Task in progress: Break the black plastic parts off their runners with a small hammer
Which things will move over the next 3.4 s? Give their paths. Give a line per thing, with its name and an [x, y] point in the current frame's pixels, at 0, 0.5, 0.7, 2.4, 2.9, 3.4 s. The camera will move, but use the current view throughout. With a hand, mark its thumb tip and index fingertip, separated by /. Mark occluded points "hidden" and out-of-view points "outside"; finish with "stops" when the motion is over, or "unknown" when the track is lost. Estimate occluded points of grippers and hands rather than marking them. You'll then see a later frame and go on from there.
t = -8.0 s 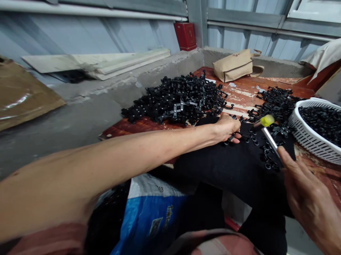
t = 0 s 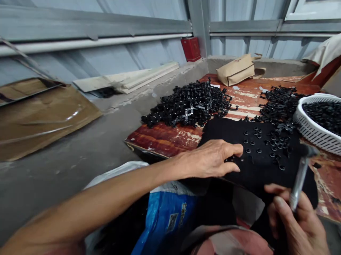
small hammer with yellow and black tips: [296, 195] [292, 184] [297, 180] hidden hidden [286, 181]
black plastic hinged linkage piece: [233, 159] [262, 192] [255, 183] [240, 149] stops
left hand: [237, 168]/[235, 163] [245, 187]/[242, 168] [243, 200]/[246, 182] [244, 146]/[238, 149] stops
right hand: [274, 195]/[274, 191] [278, 183]/[275, 181] [282, 176]/[279, 177] unknown

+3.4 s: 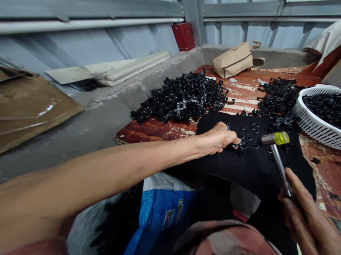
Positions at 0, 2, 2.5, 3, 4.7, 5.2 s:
small hammer with yellow and black tips: [284, 178] hidden hidden [260, 145] [299, 175] [289, 165]
black plastic hinged linkage piece: [237, 144] [231, 133] [231, 134] [233, 130] [239, 141] [240, 141]
left hand: [241, 142]/[232, 143] [238, 128]/[233, 128] [238, 129]/[230, 128] [239, 129]/[230, 127] [241, 131]/[234, 139] [242, 131]/[234, 139]

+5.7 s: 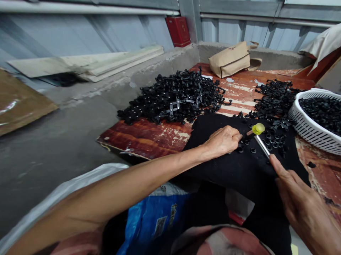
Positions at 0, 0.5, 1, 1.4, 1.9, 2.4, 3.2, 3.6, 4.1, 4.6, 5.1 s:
small hammer with yellow and black tips: [267, 154] [299, 162] [288, 162] [280, 162] [289, 169] [286, 168] [285, 172] [286, 180] [284, 181] [285, 175] [294, 199]
black plastic hinged linkage piece: [239, 145] [238, 144] [234, 150] [250, 167] [255, 168] [254, 170] [258, 177] [257, 180] [253, 179] [250, 167] [241, 162]
left hand: [240, 137]/[233, 146] [238, 137]/[231, 145] [247, 142]/[233, 147] [267, 161]/[249, 167] [269, 159]/[248, 166] [259, 156]/[247, 165] [258, 162]/[249, 175] [260, 166]/[247, 176] [255, 162]/[245, 173] [248, 161]/[244, 167] [248, 160]/[244, 157]
right hand: [287, 189]/[279, 160] [298, 193]/[299, 160] unknown

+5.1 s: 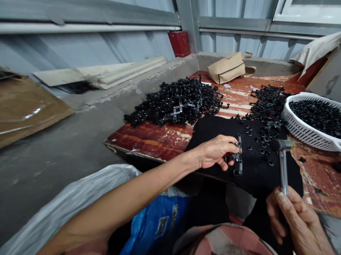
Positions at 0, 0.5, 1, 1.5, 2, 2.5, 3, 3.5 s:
small hammer with yellow and black tips: [285, 186] [292, 189] [273, 163] [276, 158] [286, 158] [295, 189] [293, 188] [282, 173]
black plastic hinged linkage piece: [238, 155] [239, 153] [245, 168] [246, 159] [239, 148] stops
left hand: [244, 153]/[240, 151] [241, 146]/[245, 145] [253, 156]/[250, 152] [255, 158]/[245, 153] [244, 146]/[237, 141] [241, 143]/[238, 142] stops
right hand: [275, 196]/[269, 212] [284, 196]/[279, 213] [264, 159]/[261, 166] [264, 153]/[265, 160] [275, 159]/[272, 163] [285, 188]/[280, 190] [282, 187]/[277, 191] [284, 190]/[284, 163]

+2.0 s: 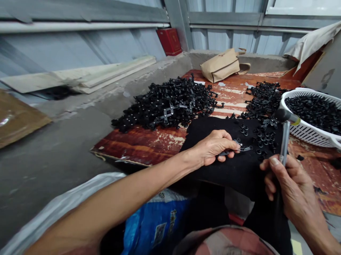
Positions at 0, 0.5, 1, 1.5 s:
small hammer with yellow and black tips: [283, 159] [294, 190] [291, 190] [279, 174]
right hand: [271, 161]/[269, 165] [283, 191]/[278, 192] [279, 190]/[275, 192] [282, 192]/[281, 163]

